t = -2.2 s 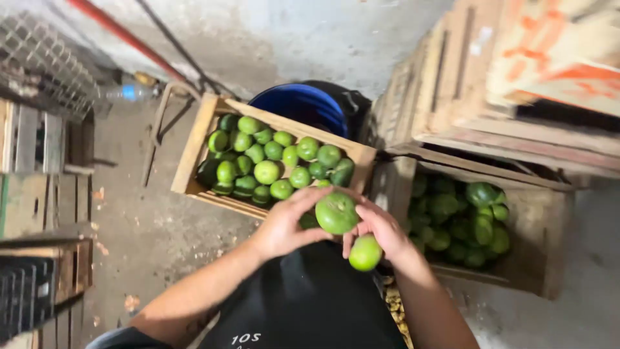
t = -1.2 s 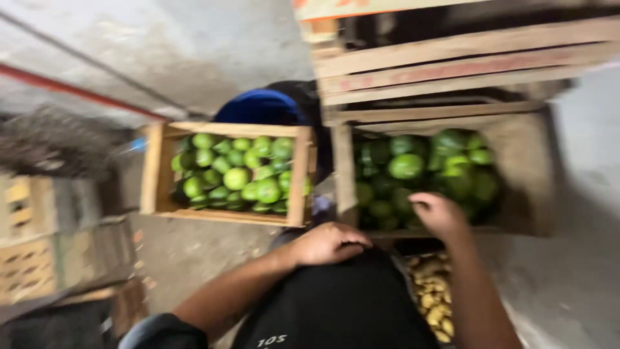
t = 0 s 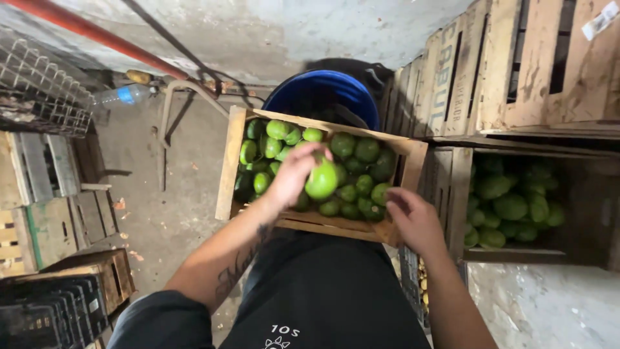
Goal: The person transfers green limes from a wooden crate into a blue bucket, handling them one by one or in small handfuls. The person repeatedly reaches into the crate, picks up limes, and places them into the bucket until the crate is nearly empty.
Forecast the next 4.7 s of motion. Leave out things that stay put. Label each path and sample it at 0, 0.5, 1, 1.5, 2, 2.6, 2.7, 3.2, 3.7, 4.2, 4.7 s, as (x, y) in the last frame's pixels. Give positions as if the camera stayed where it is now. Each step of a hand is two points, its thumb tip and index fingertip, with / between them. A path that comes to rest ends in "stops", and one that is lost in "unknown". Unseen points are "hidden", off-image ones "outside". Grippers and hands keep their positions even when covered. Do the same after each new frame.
green lime: hidden (367, 184) (343, 181) (328, 105) hidden hidden hidden hidden hidden hidden hidden
green lime: hidden hidden hidden hidden hidden (333, 172) (328, 127) hidden hidden hidden hidden
green lime: hidden hidden hidden hidden hidden hidden hidden (349, 207) (362, 208) (392, 217) (498, 188)
left hand: (317, 161)/(333, 149) (368, 132)/(375, 130) (336, 200)/(341, 172) (338, 120)/(326, 101) (321, 189)/(325, 181) (342, 189)/(338, 150) (340, 146)/(328, 110) (340, 211)/(345, 182) (339, 208)/(344, 184) (266, 189)/(270, 173) (385, 214)/(377, 199)
right hand: (388, 205)/(387, 191) (372, 190)/(369, 178) (349, 191)/(352, 171) (370, 200)/(370, 191) (359, 203)/(363, 186) (361, 180)/(353, 176) (358, 192)/(361, 180) (349, 193)/(348, 195) (361, 203)/(347, 196) (412, 219)/(386, 205) (512, 238)/(530, 219)

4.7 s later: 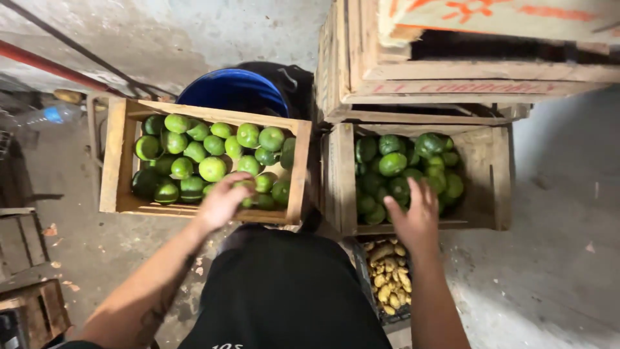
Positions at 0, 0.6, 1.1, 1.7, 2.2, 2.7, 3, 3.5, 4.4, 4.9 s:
green lime: (244, 190) (388, 208) (402, 163) hidden hidden hidden hidden hidden hidden hidden
green lime: hidden hidden hidden hidden (207, 166) (225, 185) (223, 185) hidden hidden hidden
large green lime: hidden hidden hidden hidden hidden hidden (215, 181) (256, 175) (392, 164) (392, 164)
left hand: (262, 188)/(260, 177) (365, 214)/(366, 215) (270, 230)/(271, 233) (197, 167)/(201, 161) (205, 168)/(206, 178) (206, 183)/(205, 179) (185, 148)/(201, 162) (219, 166)/(248, 182) (266, 223)/(257, 224) (234, 221)/(235, 214)
right hand: (383, 199)/(402, 182) (396, 216)/(386, 196) (418, 173)/(410, 169) (236, 183)/(237, 160) (193, 191)/(197, 153) (217, 170)/(216, 170) (197, 201)/(206, 155) (220, 205)/(236, 144) (500, 137)/(513, 121) (413, 162)/(403, 146)

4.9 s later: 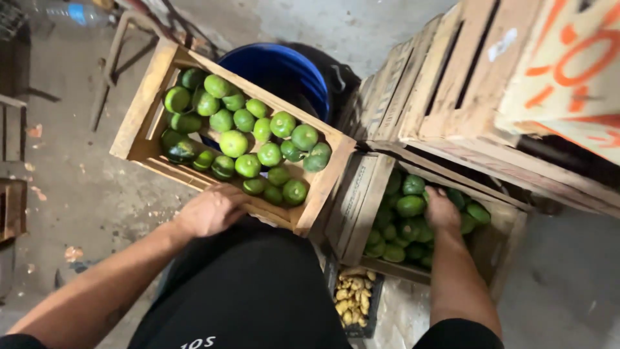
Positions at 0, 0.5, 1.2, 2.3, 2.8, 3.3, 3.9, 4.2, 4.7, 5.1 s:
light green lime: (218, 85) (218, 85) (218, 85) (234, 155) (252, 170) (284, 187) hidden hidden hidden hidden
green lime: hidden hidden hidden hidden hidden hidden (303, 197) (394, 226) (432, 227) (433, 231)
left hand: (246, 213)/(249, 205) (201, 185)/(211, 174) (209, 164)/(212, 146) (224, 172)/(228, 126) (240, 157)/(249, 173) (204, 111)/(200, 101) (317, 183)/(311, 166) (361, 249)/(348, 219) (311, 255)/(309, 227) (198, 157)/(190, 140)
right hand: (429, 206)/(425, 187) (390, 201)/(388, 164) (259, 111)/(272, 79) (227, 180)/(247, 128) (223, 177)/(245, 140) (302, 171)/(273, 168) (292, 230)/(324, 177) (383, 239)/(403, 216) (433, 234)/(439, 227) (442, 252)/(438, 235)

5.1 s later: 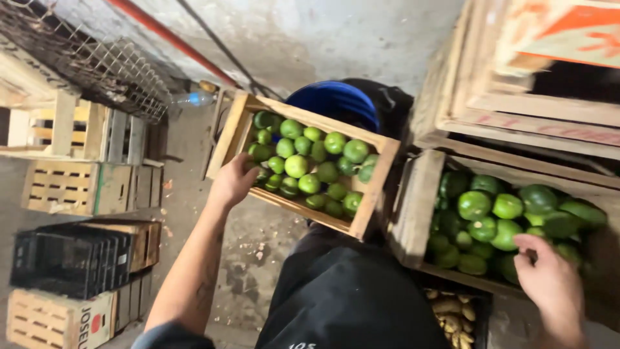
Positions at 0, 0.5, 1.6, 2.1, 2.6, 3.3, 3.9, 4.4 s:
dark green lime: hidden hidden (312, 187) (312, 180) (326, 199) (485, 276) hidden hidden
large green lime: (291, 129) (291, 129) hidden (323, 169) (335, 183) (501, 250) (505, 236) hidden
dark green lime: hidden hidden hidden hidden (291, 141) (477, 232) hidden hidden
dark mottled lime: (255, 173) (255, 173) (255, 173) (255, 173) (255, 173) (255, 173) (255, 173) (284, 185)
left hand: (260, 171)/(256, 159) (288, 155)/(284, 146) (289, 136)/(286, 119) (276, 134)/(268, 108) (285, 136)/(289, 127) (436, 259)/(457, 218) (320, 229)/(325, 225) (265, 173)/(270, 165)
right hand: (522, 259)/(514, 240) (362, 199)/(355, 185) (311, 171)/(311, 162) (305, 159)/(317, 150) (328, 187)/(321, 161) (525, 275)/(487, 234) (491, 270)/(507, 263) (346, 203)/(348, 183)

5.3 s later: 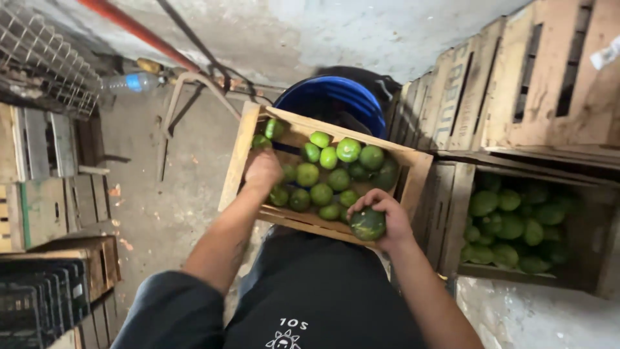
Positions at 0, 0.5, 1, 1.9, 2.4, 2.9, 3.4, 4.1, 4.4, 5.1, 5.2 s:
dark mottled lime: (367, 224) (387, 240) hidden hidden hidden hidden hidden hidden hidden hidden hidden
green lime: hidden (390, 203) (482, 243) (473, 185) hidden hidden hidden hidden hidden hidden hidden
pale green lime: (307, 174) (307, 174) (307, 174) (307, 174) (305, 174) (348, 197) (370, 212) (417, 211) (496, 246) (490, 251) (486, 248)
light green lime: hidden hidden hidden hidden (329, 156) (329, 156) (329, 156) (372, 188) (480, 213) (471, 241) (475, 241)
green lime: hidden hidden hidden hidden (307, 153) (311, 149) (311, 161) (363, 218) (462, 247) hidden hidden
left hand: (275, 163)/(268, 158) (371, 189)/(376, 216) (453, 245)/(444, 245) (354, 250)/(353, 243) (302, 182)/(295, 162) (316, 154)/(306, 155) (310, 146)/(309, 150) (377, 193)/(373, 169) (497, 228)/(491, 200) (480, 273)/(473, 261) (481, 278)/(479, 270)
right hand: (372, 208)/(366, 206) (378, 229)/(403, 183) (472, 258)/(487, 227) (467, 196)/(480, 180) (434, 200)/(442, 187) (347, 192)/(344, 182) (377, 194)/(361, 195) (442, 215)/(400, 198) (525, 254)/(486, 224) (485, 263)/(497, 243) (483, 260)/(495, 241)

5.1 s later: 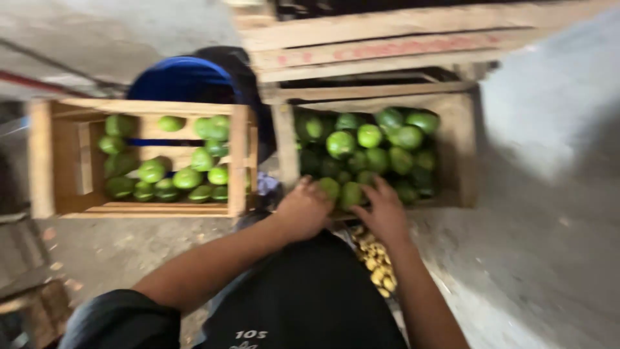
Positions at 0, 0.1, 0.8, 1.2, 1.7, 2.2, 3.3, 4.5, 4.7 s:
bright green lime: hidden hidden hidden (175, 174) (84, 166) (131, 168) (336, 145) hidden hidden
green lime: hidden hidden hidden hidden (155, 185) (190, 200) hidden hidden hidden
left hand: (329, 218)/(324, 208) (323, 223)/(321, 215) (188, 194)/(173, 170) (174, 177)/(164, 169) (67, 157)/(104, 150) (141, 170)/(151, 144) (215, 226)/(207, 203) (158, 177)/(160, 173) (167, 178)/(167, 173)
right hand: (351, 208)/(361, 184) (350, 205)/(361, 184) (275, 171)/(286, 152) (181, 192)/(186, 167) (149, 164)/(154, 157) (181, 187)/(177, 165) (342, 129)/(371, 116) (170, 171)/(169, 155) (170, 176)/(169, 164)

